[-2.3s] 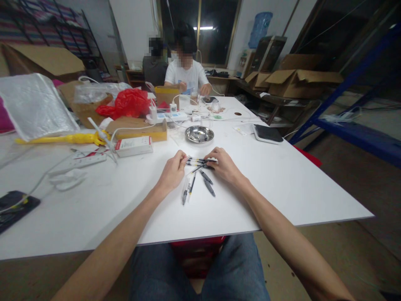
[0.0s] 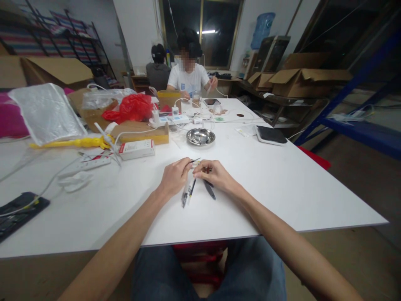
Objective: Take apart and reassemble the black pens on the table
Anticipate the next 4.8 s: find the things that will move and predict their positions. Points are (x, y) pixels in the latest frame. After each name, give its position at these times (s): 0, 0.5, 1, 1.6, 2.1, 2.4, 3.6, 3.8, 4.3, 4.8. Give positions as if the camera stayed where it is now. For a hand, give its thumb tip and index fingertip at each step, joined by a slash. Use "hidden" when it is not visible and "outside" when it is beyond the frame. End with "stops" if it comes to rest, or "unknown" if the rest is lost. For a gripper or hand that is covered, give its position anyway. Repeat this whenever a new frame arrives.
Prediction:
clear pen barrel with black grip: (190, 163) (189, 163) (188, 163) (187, 162) (179, 171) (179, 168) (181, 171) (181, 170) (183, 170) (180, 172)
left hand: (191, 164)/(192, 169) (186, 166)/(188, 169) (188, 166)/(192, 164) (185, 166)/(189, 163) (186, 169)/(194, 167) (185, 170)/(195, 169) (196, 166)/(199, 166) (196, 166)/(200, 167) (199, 169)/(201, 166) (197, 168)/(199, 171)
right hand: (192, 174)/(195, 175) (187, 197)/(192, 185) (185, 197)/(194, 188) (190, 192)/(194, 187) (203, 169)/(198, 170) (203, 164)/(201, 165) (203, 161)/(203, 162) (200, 163)/(200, 164) (199, 165)/(201, 165) (204, 159)/(209, 170)

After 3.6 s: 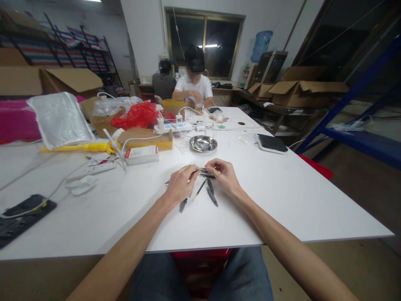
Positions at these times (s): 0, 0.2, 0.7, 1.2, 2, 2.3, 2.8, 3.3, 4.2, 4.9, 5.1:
clear pen barrel with black grip: (184, 176) (184, 176) (186, 176) (183, 178) (182, 179) (184, 179) (184, 178) (185, 177) (187, 172) (198, 172) (197, 173)
black pen cap: (212, 198) (212, 198) (212, 198) (212, 198) (204, 159) (208, 166) (207, 167) (207, 167) hidden hidden hidden
left hand: (198, 172)/(201, 172) (198, 172)/(202, 173) (201, 175)/(203, 173) (199, 174)/(201, 177) (198, 173)/(199, 177) (199, 174)/(199, 177) (199, 173)/(200, 176) (199, 172)/(199, 176) (201, 182)/(210, 160) (200, 175)/(198, 175) (199, 175)/(197, 177)
right hand: (205, 167)/(205, 168) (203, 169)/(202, 170) (201, 171)/(204, 171) (206, 166)/(210, 176) (209, 157)/(208, 158) (212, 163)/(209, 163) (210, 165)/(208, 164) (209, 165)/(207, 165) (204, 167)/(204, 178) (202, 168)/(203, 178) (200, 172)/(201, 175)

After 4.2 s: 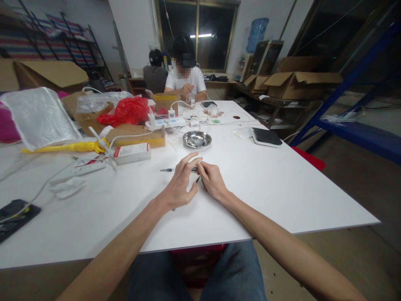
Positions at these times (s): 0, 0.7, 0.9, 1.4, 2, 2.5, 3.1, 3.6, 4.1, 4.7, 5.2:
clear pen barrel with black grip: (179, 170) (191, 170) (190, 170) (192, 170) (192, 168) (198, 154) (196, 164) (196, 164) (196, 164) (196, 164) hidden
black pen cap: hidden hidden hidden hidden hidden (208, 157) (209, 166) (209, 166) (209, 166) (209, 166) hidden
left hand: (193, 181)/(201, 158) (192, 172)/(191, 173) (192, 172)/(190, 174) (194, 174)/(193, 174) (192, 172)/(193, 170) (181, 164)/(178, 147) (184, 169)/(187, 160) (185, 169)/(188, 161) (184, 171)/(191, 167) (182, 169)/(188, 168) (183, 184)/(173, 190)
right hand: (196, 164)/(197, 175) (194, 165)/(196, 176) (192, 170)/(193, 173) (196, 164)/(201, 180) (195, 166)/(198, 176) (209, 157)/(208, 161) (205, 249)/(190, 246) (175, 281)/(172, 279) (193, 257)/(187, 260) outside (192, 174)/(192, 177)

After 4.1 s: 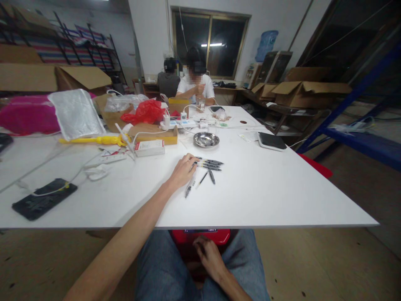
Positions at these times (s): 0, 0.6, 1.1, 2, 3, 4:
clear pen barrel with black grip: (189, 188) (189, 188) (190, 187) (189, 163) (194, 165) (198, 166)
black ink refill: (202, 179) (202, 179) (202, 179) (207, 165) (201, 164) hidden
left hand: (195, 165)/(201, 162) (193, 163)/(199, 162) (193, 176)/(185, 180) (193, 163)/(193, 165) (198, 165)/(198, 167) (201, 167)/(202, 169)
right hand: (199, 244)/(192, 247) (195, 286)/(185, 288) (202, 167)/(202, 170) (205, 161)/(203, 165) (206, 165)/(197, 163) (203, 158)/(205, 170)

